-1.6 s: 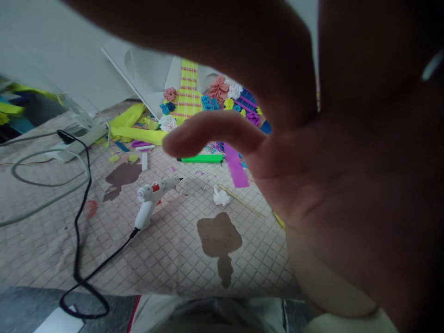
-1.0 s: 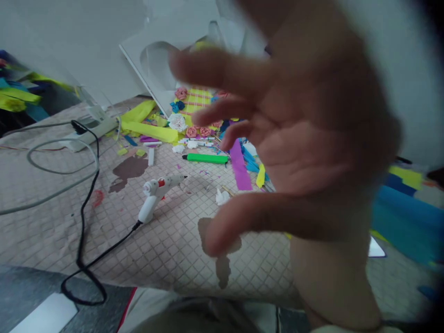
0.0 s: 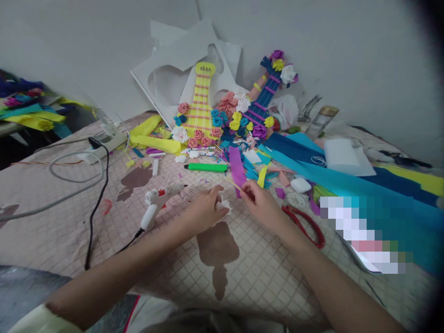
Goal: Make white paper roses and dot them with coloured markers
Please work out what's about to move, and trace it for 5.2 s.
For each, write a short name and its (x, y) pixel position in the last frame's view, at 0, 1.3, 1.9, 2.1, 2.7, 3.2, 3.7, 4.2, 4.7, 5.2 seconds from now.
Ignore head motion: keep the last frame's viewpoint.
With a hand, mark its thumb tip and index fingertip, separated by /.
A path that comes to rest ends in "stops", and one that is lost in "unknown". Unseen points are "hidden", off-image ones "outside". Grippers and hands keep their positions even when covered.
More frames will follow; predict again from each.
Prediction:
white paper rose on a wooden skewer: (224, 201) (231, 203) (230, 203) (229, 203) (228, 206) (228, 207) (230, 208) (231, 207) (230, 205) (227, 206)
left hand: (226, 210)/(225, 191) (231, 202)/(230, 195) (228, 193)/(229, 198) (228, 194)/(229, 196) (229, 199)/(232, 198) (229, 199)/(229, 199) (228, 199)/(229, 203) (222, 190)/(224, 186) (138, 227)/(136, 206) (172, 211)/(175, 211)
right hand: (242, 193)/(242, 193) (238, 194)/(239, 202) (236, 198)/(236, 201) (235, 199)/(235, 202) (234, 199)/(235, 203) (234, 198)/(234, 198) (234, 201)/(233, 205) (236, 199)/(237, 206) (235, 199)/(235, 205) (231, 202)/(231, 207)

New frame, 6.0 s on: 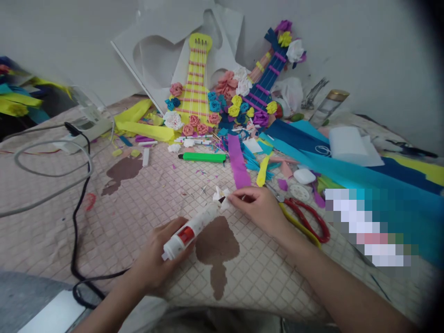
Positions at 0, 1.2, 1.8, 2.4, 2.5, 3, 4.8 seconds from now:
white hot glue gun: (190, 231) (192, 232) (191, 231) (191, 230) (191, 231) (185, 226) (119, 177)
left hand: (192, 239)/(191, 241) (193, 239)/(187, 248) (194, 237)/(186, 247) (192, 238)/(186, 247) (192, 238)/(187, 246) (191, 235)/(192, 237) (90, 202)/(98, 191)

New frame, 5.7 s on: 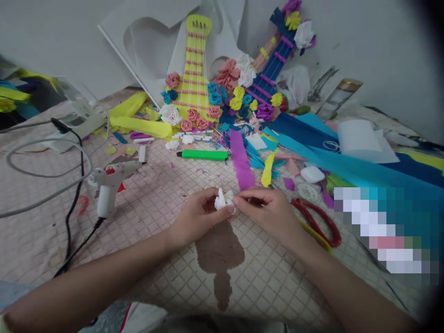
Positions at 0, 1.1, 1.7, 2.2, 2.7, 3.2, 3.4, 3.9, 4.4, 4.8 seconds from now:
white paper rose on a wooden skewer: (224, 201) (222, 202) (218, 199) stops
left hand: (236, 209)/(231, 209) (227, 196)/(228, 207) (220, 193)/(222, 202) (227, 205)/(224, 202) (226, 204)/(222, 201) stops

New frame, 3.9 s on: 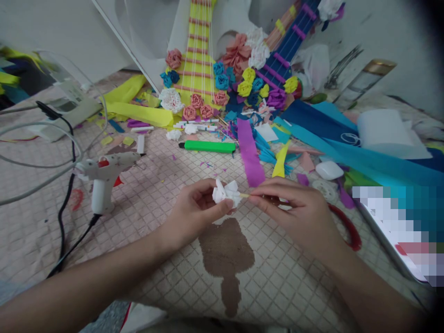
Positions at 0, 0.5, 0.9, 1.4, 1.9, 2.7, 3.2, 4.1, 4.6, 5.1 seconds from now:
white paper rose on a wooden skewer: (226, 193) (226, 194) (225, 194) (226, 195) (226, 194) (226, 193) (225, 193) (230, 202) (236, 209) (232, 207)
left hand: (238, 203)/(231, 203) (235, 202)/(230, 202) (236, 202)/(229, 201) (238, 203)/(229, 203) (236, 203)/(229, 200) (239, 204)/(229, 202) (237, 203)/(226, 202) (240, 213)/(238, 202) (233, 207)/(242, 202) (232, 197)/(237, 205)
right hand: (253, 198)/(250, 199) (253, 200)/(251, 200) (254, 200)/(250, 200) (253, 200)/(250, 202) (252, 200)/(251, 203) (254, 199)/(251, 200) (256, 199)/(254, 199) (251, 202)/(246, 205) (249, 201)/(242, 197) (247, 204)/(240, 205)

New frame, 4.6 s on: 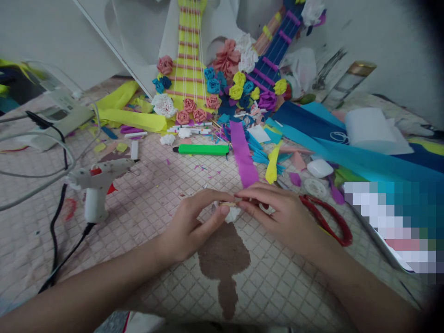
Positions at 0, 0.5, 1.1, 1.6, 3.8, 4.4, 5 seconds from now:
white hot glue gun: (99, 179) (99, 179) (99, 179) (99, 179) hidden (158, 252) (195, 271)
left hand: (226, 210)/(235, 204) (225, 200)/(230, 208) (227, 210)/(233, 207) (231, 213)/(234, 209) unknown
right hand: (242, 202)/(235, 199) (240, 205)/(234, 207) (235, 209)/(231, 213) (237, 208)/(232, 217) (242, 202)/(240, 206) (243, 203)/(240, 207) (244, 206)/(238, 209)

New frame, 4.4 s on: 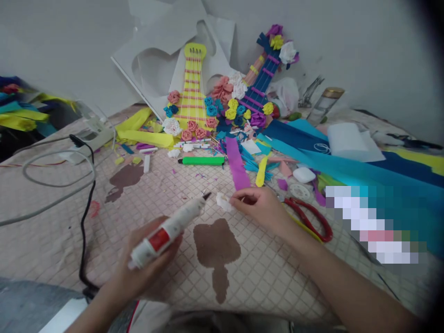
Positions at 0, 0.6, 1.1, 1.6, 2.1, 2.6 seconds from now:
white hot glue gun: (165, 235) (193, 252) stops
left hand: (177, 238)/(176, 232) (197, 253)/(199, 245) (196, 254)/(200, 250) (196, 251)/(195, 254) unknown

